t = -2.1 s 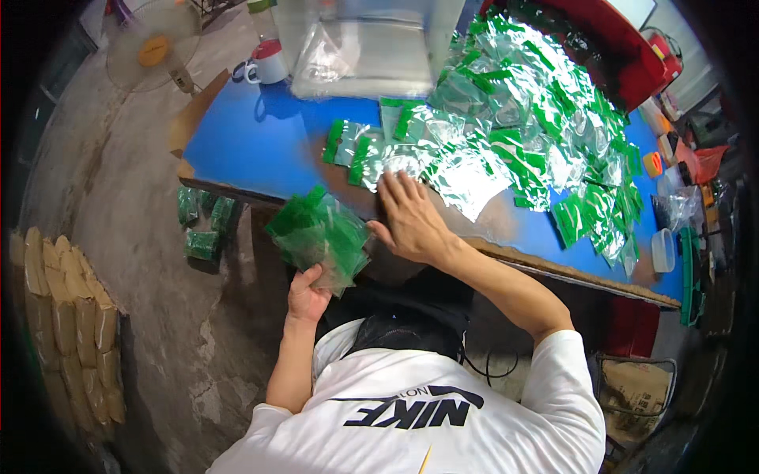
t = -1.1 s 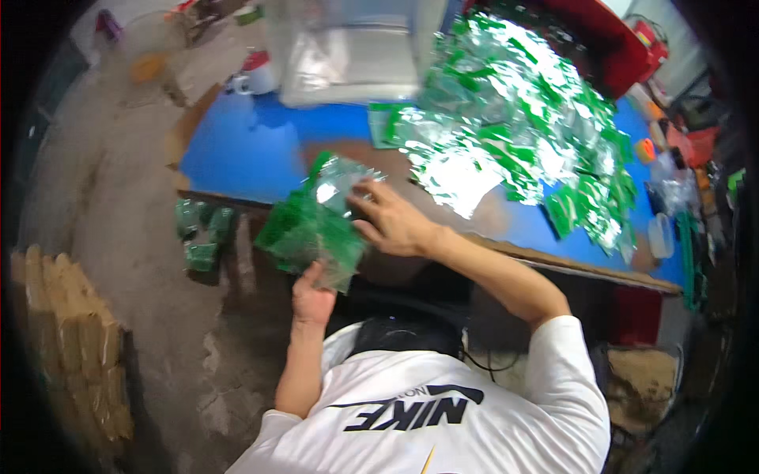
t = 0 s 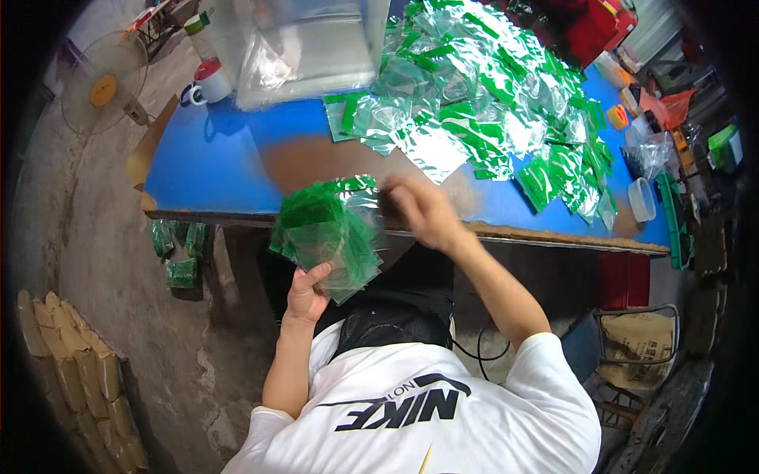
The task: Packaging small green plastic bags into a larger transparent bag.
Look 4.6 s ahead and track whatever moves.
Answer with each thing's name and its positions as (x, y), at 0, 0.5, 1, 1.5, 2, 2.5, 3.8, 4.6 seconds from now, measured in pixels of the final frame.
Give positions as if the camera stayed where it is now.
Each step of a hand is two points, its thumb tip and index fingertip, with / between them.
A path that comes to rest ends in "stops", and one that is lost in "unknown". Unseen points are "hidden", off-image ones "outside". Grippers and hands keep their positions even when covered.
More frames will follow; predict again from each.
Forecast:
stack of small green plastic bags: (327, 239) (324, 231) (325, 257) (299, 257) (299, 239) (306, 240) (278, 246) (354, 149)
left hand: (326, 270)/(325, 245) (322, 268)/(321, 245) (311, 292)/(325, 255) (297, 295)/(307, 259) (295, 276)/(301, 254) (303, 276)/(309, 253) (274, 281)/(279, 259) (357, 196)/(353, 153)
right hand: (400, 197)/(399, 186) (389, 156)/(388, 132) (411, 207)/(405, 203) (367, 186)/(382, 142) (354, 185)/(353, 141) (361, 210)/(360, 171) (462, 227)/(447, 207) (367, 190)/(391, 124)

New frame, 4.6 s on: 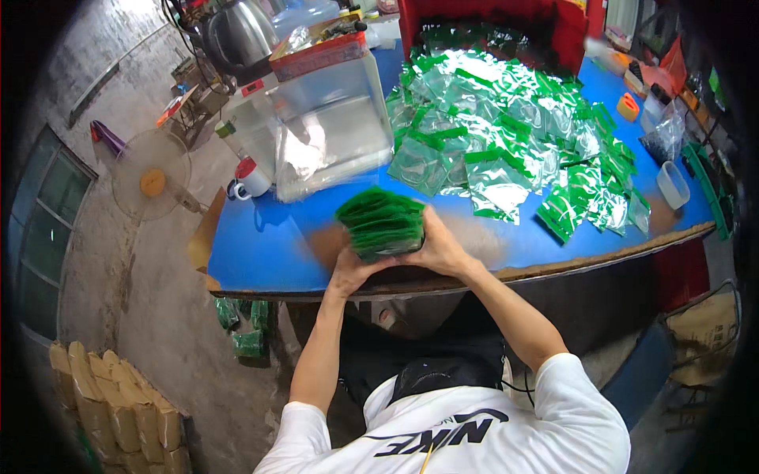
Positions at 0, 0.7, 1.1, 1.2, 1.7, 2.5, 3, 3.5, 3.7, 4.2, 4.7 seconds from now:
stack of small green plastic bags: (383, 224) (396, 222) (406, 233) (404, 232) (405, 259) (466, 254) (482, 262) (478, 254) (480, 254) (477, 251) (419, 262)
large transparent plastic bag: hidden hidden hidden hidden hidden (327, 144) (333, 157) (335, 211) (337, 204) (334, 214) (345, 231)
left hand: (393, 264)/(384, 227) (396, 255)/(363, 225) (405, 265)/(365, 210) (406, 264)/(376, 214) (373, 257)/(352, 223) (365, 180)/(358, 180) (336, 177)/(326, 185) (356, 233)/(346, 222) (353, 241)/(343, 224) (340, 241)/(338, 235) (381, 248)/(371, 244)
right hand: (400, 258)/(410, 195) (390, 240)/(397, 214) (410, 252)/(419, 207) (413, 252)/(423, 201) (397, 268)/(399, 234) (470, 244)/(461, 234) (504, 243)/(480, 243) (501, 235)/(478, 236) (501, 234)/(479, 235) (500, 233)/(476, 233) (425, 241)/(420, 237)

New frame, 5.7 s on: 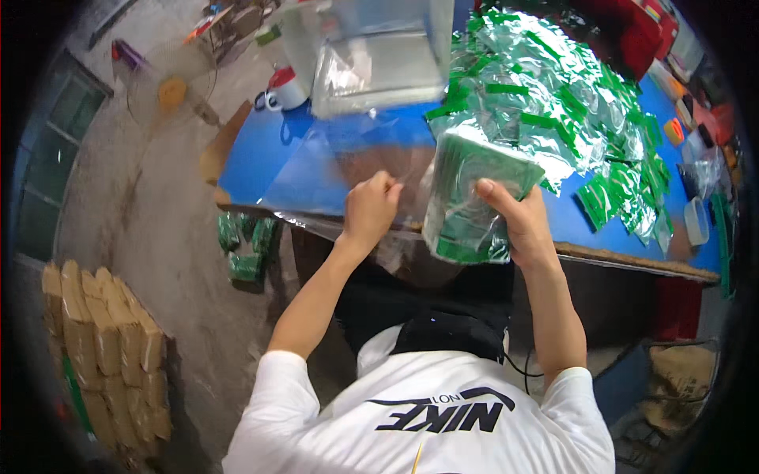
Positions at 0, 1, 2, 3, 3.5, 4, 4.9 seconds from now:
stack of small green plastic bags: (477, 198) (437, 208) (411, 220) (383, 197) (382, 192) (357, 179) (342, 188)
large transparent plastic bag: (350, 190) (469, 223) (449, 238) (422, 226) (415, 225) (377, 219) (364, 231)
left hand: (394, 181)/(386, 184) (513, 152)/(532, 147) (336, 184)/(384, 181) (333, 196)/(345, 189) (333, 202)/(343, 194) (307, 184)/(303, 173) (358, 202)/(352, 166)
right hand: (481, 182)/(478, 170) (434, 172)/(435, 144) (406, 196)/(399, 198) (420, 170)/(394, 180) (418, 163)/(399, 180) (409, 272)/(387, 264) (489, 117)/(514, 86)

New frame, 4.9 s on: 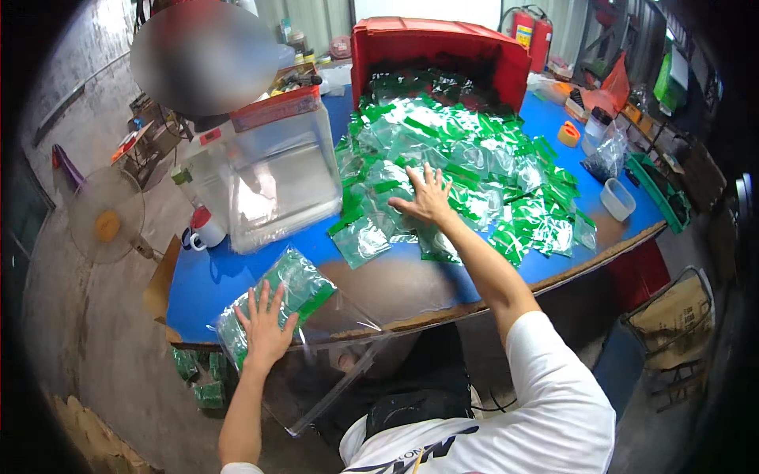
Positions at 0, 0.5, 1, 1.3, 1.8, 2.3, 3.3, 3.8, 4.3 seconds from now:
stack of small green plastic bags: (275, 308) (227, 294) stops
large transparent plastic bag: (305, 341) (253, 323) stops
stack of small green plastic bags: (359, 239) (359, 239) (333, 330) (339, 329) (364, 336) (368, 331) (344, 331) (352, 335) (416, 375)
left hand: (292, 317)/(278, 286) (272, 298)/(262, 285) (341, 344)/(339, 338) (348, 343)/(343, 335) (369, 351)/(367, 339) (378, 345)/(373, 332) (358, 344)/(357, 329) (369, 351)/(346, 326) (406, 376)/(406, 359)
right hand: (387, 207)/(403, 169) (360, 246)/(366, 211) (366, 302)/(354, 278) (374, 295)/(369, 265) (427, 300)/(431, 265) (415, 351)/(396, 309) (434, 225)/(431, 211) (482, 283)/(499, 247) (446, 298)/(434, 296)

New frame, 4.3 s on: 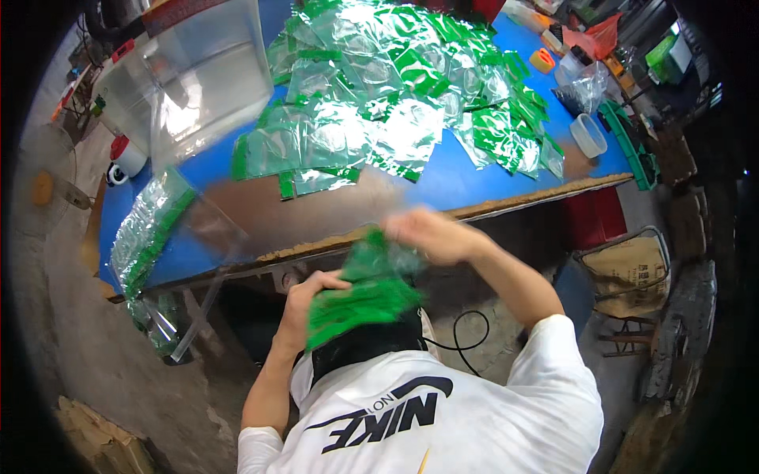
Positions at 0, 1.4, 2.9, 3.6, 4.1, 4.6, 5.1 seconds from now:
stack of small green plastic bags: (362, 305) (306, 290) (276, 278) (280, 277) (249, 228) (284, 182) (277, 196)
left hand: (349, 311)/(348, 290) (282, 308)/(257, 286) (285, 303)/(283, 283) (293, 301)/(289, 280) (281, 259)/(264, 239) (291, 222)/(259, 179) (294, 225)/(248, 177)
right hand: (394, 218)/(380, 214) (293, 189)/(291, 142) (324, 266)/(305, 226) (316, 253)/(306, 221) (295, 259)/(300, 161) (303, 219)/(326, 138) (300, 234)/(300, 173)

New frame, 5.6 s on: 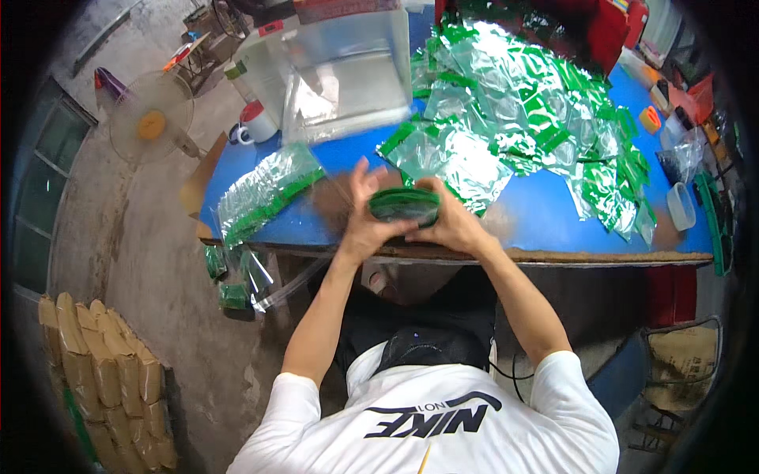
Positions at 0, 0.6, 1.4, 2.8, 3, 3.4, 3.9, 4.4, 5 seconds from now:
stack of small green plastic bags: (403, 207) (367, 234) (388, 264) (384, 261) (380, 270) (405, 287) (367, 256) (371, 265) (378, 264)
left hand: (419, 227)/(370, 164) (381, 256)/(376, 234) (392, 285)/(392, 267) (379, 294)/(379, 270) (375, 305)/(376, 275) (398, 327)/(392, 275) (368, 286)/(371, 266) (368, 298)/(371, 275) (371, 300)/(372, 277)
right hand: (410, 231)/(418, 185) (457, 203)/(457, 169) (434, 239)/(427, 210) (441, 272)/(435, 232) (456, 265)/(453, 226) (421, 233)/(420, 241) (416, 211)/(412, 191) (438, 202)/(447, 164) (434, 207)/(441, 171)

